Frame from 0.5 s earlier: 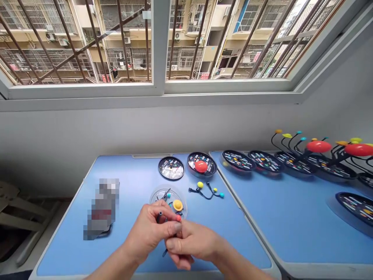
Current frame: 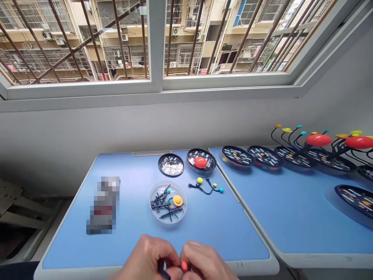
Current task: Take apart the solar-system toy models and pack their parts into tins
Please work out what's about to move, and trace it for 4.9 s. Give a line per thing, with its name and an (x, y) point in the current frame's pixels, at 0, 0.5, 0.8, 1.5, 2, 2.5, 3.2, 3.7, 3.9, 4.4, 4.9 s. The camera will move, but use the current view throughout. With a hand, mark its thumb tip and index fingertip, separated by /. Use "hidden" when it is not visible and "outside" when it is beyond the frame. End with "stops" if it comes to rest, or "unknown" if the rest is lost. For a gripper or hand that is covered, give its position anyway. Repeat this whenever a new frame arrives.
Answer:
black rod with small red planet: (184, 267) (192, 241) (176, 197) (172, 196) hidden hidden hidden hidden hidden hidden hidden
black rod with small yellow planet: (213, 185) (213, 185) (213, 185) (213, 185) (213, 185) (213, 185) (208, 180) (196, 211) (199, 215) (216, 209) (190, 193)
left hand: (178, 274)/outside (164, 252)/(173, 257) (169, 209)/(180, 203) (168, 201)/(171, 195) (183, 246)/(187, 247) (157, 239)/(164, 238) (157, 221)/(158, 213) (189, 232)/(188, 231) (179, 240)/(177, 241) (165, 241)/(169, 239) (177, 215)/(176, 218)
right hand: (183, 274)/(193, 277) (185, 234)/(189, 244) (176, 197)/(174, 201) (182, 200)/(180, 197) (187, 211)/(187, 207) (207, 210)/(205, 210) (205, 189)/(204, 191) (195, 232)/(191, 245) (199, 237)/(199, 240) (221, 217)/(218, 218) (191, 189)/(192, 191)

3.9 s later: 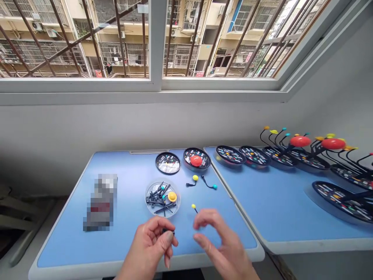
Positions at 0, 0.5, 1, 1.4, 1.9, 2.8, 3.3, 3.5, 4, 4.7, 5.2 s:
black rod with small yellow planet: (195, 208) (210, 203) (187, 188) (167, 183) (174, 196) hidden hidden (171, 193) (171, 193) hidden hidden
black rod with large yellow planet: (194, 180) (194, 180) (194, 180) (194, 180) (194, 180) (194, 180) (194, 180) (193, 181) (182, 172) (161, 180) (170, 190)
left hand: (177, 231)/(175, 233) (163, 235)/(166, 233) (175, 209)/(174, 212) (167, 184)/(166, 191) (162, 200)/(156, 212) (154, 191)/(161, 183) (152, 194)/(167, 184) (158, 194)/(165, 182) (170, 200)/(163, 176) (166, 187)/(168, 187) (169, 196)/(166, 195)
right hand: (195, 229)/(195, 231) (214, 211)/(212, 211) (188, 185)/(189, 187) (165, 184)/(167, 187) (173, 190)/(178, 201) (165, 189)/(166, 187) (193, 168)/(193, 172) (189, 181)/(189, 181) (181, 174)/(181, 176) (170, 195)/(165, 195) (170, 189)/(172, 188)

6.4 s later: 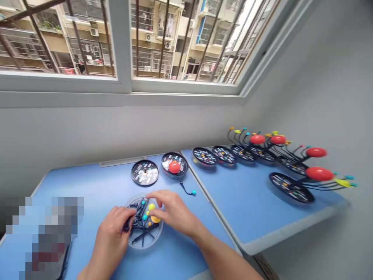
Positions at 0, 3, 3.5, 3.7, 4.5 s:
black rod with teal planet: (188, 192) (228, 244) (165, 218) (157, 215) (142, 243)
right hand: (151, 209)/(146, 200) (207, 243)/(210, 254) (152, 217)/(142, 215) (144, 216)/(130, 210) (144, 237)/(155, 240)

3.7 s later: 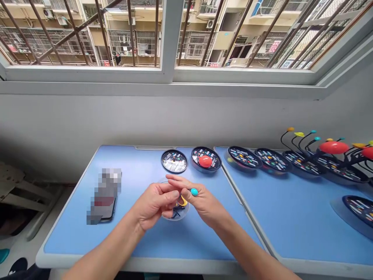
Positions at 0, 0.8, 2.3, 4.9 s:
black rod with teal planet: (193, 192) (177, 211) hidden hidden
red sun half shell: (205, 162) (205, 162) (204, 161) outside
red sun half shell: (205, 160) (205, 160) (205, 159) outside
left hand: (182, 190)/(186, 196) (180, 210)/(172, 217) (174, 215)/(167, 181) outside
right hand: (181, 191)/(166, 185) (178, 207)/(186, 213) (203, 164)/(202, 153) outside

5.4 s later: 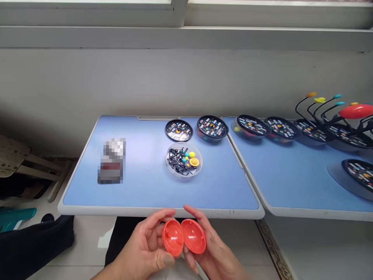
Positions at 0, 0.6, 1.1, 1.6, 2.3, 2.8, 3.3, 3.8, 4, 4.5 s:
red sun half shell: (173, 237) (180, 164) (182, 161) (177, 156) (174, 158) (174, 158) (178, 154) (183, 156) (183, 156) (181, 159)
red sun half shell: (194, 236) (198, 160) (202, 154) (198, 151) (194, 152) (194, 152) (194, 152) (194, 152) (194, 152) hidden
round black printed lid: (179, 131) (179, 131) (179, 131) (179, 131) (178, 129) (173, 130) (170, 126) (186, 137) (181, 134) (176, 136)
left hand: (172, 262)/(176, 214) (184, 172)/(183, 154) (185, 169)/(182, 152) (179, 163)/(178, 148) (168, 130)/(165, 131) (164, 127)/(160, 128) (160, 123)/(157, 124) (167, 138)/(167, 131) (164, 135)/(163, 129) (159, 138)/(158, 131)
right hand: (207, 229)/(182, 213) (195, 164)/(194, 151) (207, 152)/(198, 154) (197, 154)/(195, 149) (199, 154)/(197, 153) (200, 155)/(198, 151) (185, 156)/(182, 163) (215, 147)/(208, 147) (200, 156)/(195, 155) (189, 162)/(181, 167)

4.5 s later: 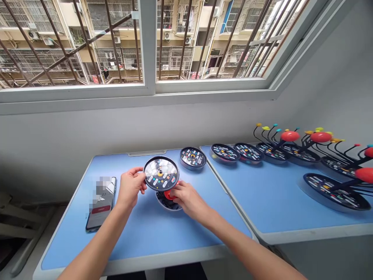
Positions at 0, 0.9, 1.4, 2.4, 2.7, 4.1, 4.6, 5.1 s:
round black printed lid: (161, 173) (172, 191) (172, 192) (197, 190) (213, 181) (257, 144) stops
clear round parts container: (170, 198) (173, 198) (172, 198) (197, 198) (212, 189) (254, 150) stops
left hand: (146, 176)/(146, 170) (155, 190)/(158, 178) (157, 186)/(158, 178) (189, 181)/(182, 192) (198, 181)/(194, 187) (198, 193)/(195, 194) stops
right hand: (176, 196)/(170, 202) (188, 184)/(180, 180) (187, 185)/(180, 183) (209, 186)/(207, 183) (227, 178)/(225, 175) (267, 143)/(268, 144) (274, 155)/(275, 156) (348, 190)/(348, 191)

